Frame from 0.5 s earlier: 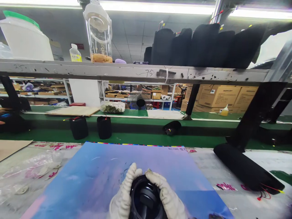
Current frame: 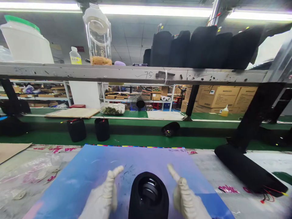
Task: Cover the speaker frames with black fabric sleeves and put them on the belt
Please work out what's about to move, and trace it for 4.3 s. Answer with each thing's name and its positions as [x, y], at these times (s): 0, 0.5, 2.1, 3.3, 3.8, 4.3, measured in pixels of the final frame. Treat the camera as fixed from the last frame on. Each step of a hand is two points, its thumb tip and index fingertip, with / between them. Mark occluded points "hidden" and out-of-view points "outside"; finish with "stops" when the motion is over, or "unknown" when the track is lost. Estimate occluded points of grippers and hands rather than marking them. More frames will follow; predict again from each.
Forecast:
black fabric-covered speaker frame with red wires: [149, 197] [148, 182] [150, 185] [149, 183] stops
left hand: [120, 177]/[131, 172] [138, 194]/[134, 167] [150, 200]/[146, 200] [151, 196]/[148, 189] unknown
right hand: [173, 182]/[158, 171] [153, 203]/[162, 162] [154, 202]/[152, 204] [154, 201]/[155, 203] [155, 197]/[157, 202] [149, 193]/[152, 201]

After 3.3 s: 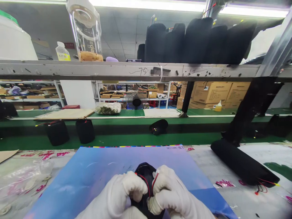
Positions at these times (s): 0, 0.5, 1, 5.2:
black fabric-covered speaker frame with red wires: [147, 187] [146, 189] [145, 188] [133, 194]
right hand: [152, 210]/[153, 210] [153, 205]/[156, 210] [146, 201]/[150, 207] [145, 212]/[142, 209]

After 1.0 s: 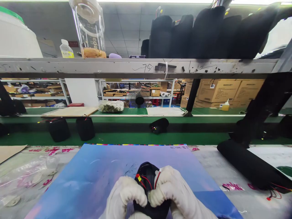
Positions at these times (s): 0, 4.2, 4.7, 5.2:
black fabric-covered speaker frame with red wires: [149, 189] [136, 194] stops
right hand: [150, 203]/[154, 209] [149, 213]/[146, 211] [172, 209]/[164, 206] [152, 205]/[155, 209]

